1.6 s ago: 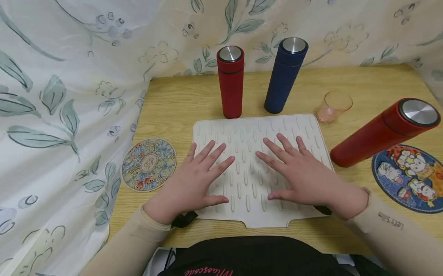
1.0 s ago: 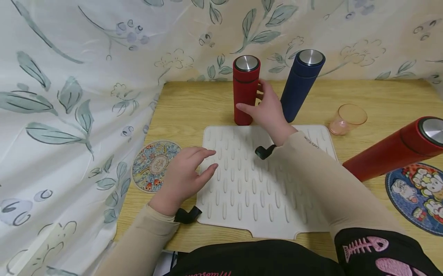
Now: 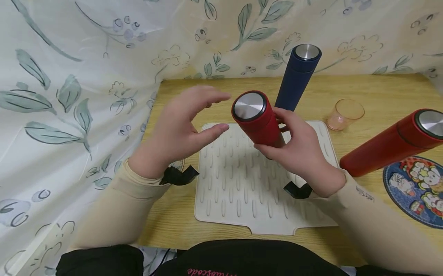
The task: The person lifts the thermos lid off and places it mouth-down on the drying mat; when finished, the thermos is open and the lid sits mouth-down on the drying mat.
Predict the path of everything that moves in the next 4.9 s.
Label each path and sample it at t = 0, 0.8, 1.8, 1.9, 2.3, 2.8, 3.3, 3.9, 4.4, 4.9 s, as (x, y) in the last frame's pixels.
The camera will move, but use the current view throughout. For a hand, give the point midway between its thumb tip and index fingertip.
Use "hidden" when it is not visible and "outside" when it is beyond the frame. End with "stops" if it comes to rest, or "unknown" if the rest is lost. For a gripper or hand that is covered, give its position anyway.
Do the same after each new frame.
small red thermos body: (267, 131) (271, 158) (271, 159) (269, 159) (271, 156) (267, 155) (265, 158) (266, 155) (276, 140) (259, 96)
small red thermos lid: (251, 110) (245, 141) (243, 147) (241, 144) (243, 145) (236, 145) (234, 147) (233, 137) (215, 136) (220, 154)
left hand: (230, 114) (250, 145) (249, 148) (249, 143) (246, 144) (242, 148) (242, 148) (237, 134) (221, 136) (226, 154)
right hand: (263, 127) (266, 158) (263, 160) (263, 160) (265, 156) (262, 156) (261, 159) (265, 156) (277, 136) (263, 91)

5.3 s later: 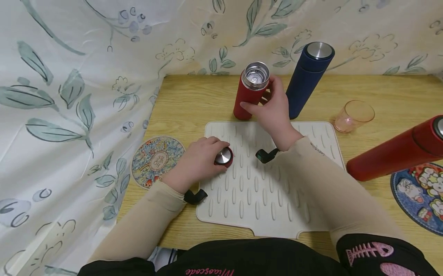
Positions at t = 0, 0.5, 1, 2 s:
small red thermos lid: (224, 157) (220, 157) (221, 158) (221, 148)
left hand: (229, 158) (223, 155) (220, 152) (249, 167)
right hand: (253, 88) (246, 85) (252, 86) (306, 81)

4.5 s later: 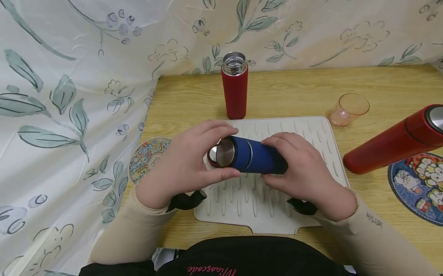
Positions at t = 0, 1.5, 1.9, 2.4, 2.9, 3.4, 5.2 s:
blue thermos body: (267, 158) (272, 155) (272, 157) (292, 133) (310, 94) (298, 86) (295, 84)
blue thermos lid: (233, 153) (241, 149) (237, 153) (235, 149) (259, 173) (264, 180) (261, 179)
left hand: (240, 156) (243, 158) (243, 154) (243, 149) (267, 174) (272, 181) (261, 173)
right hand: (265, 160) (270, 158) (271, 158) (295, 137) (314, 94) (304, 84) (425, 142)

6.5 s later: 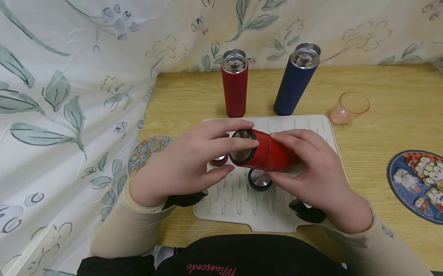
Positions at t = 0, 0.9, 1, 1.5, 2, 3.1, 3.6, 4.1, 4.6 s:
large red thermos body: (280, 154) (279, 157) (279, 157) (278, 158) (279, 158) (277, 165) stops
large red thermos lid: (249, 148) (249, 151) (252, 149) (244, 149) (250, 151) (242, 159) stops
right hand: (273, 156) (271, 158) (271, 158) (268, 158) (270, 157) (268, 165) (269, 163) (272, 162) (273, 163)

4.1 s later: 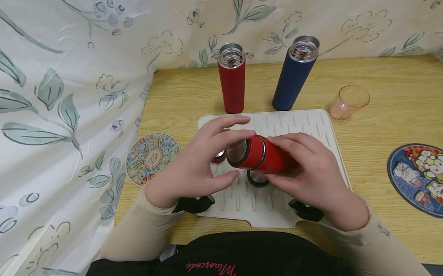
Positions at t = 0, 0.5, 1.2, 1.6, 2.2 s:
large red thermos body: (278, 158) (277, 159) (324, 138) (386, 137) hidden
large red thermos lid: (245, 152) (243, 153) (240, 134) (247, 136) hidden
left hand: (249, 155) (251, 153) (247, 132) (255, 136) unknown
right hand: (270, 159) (272, 159) (327, 131) (400, 131) unknown

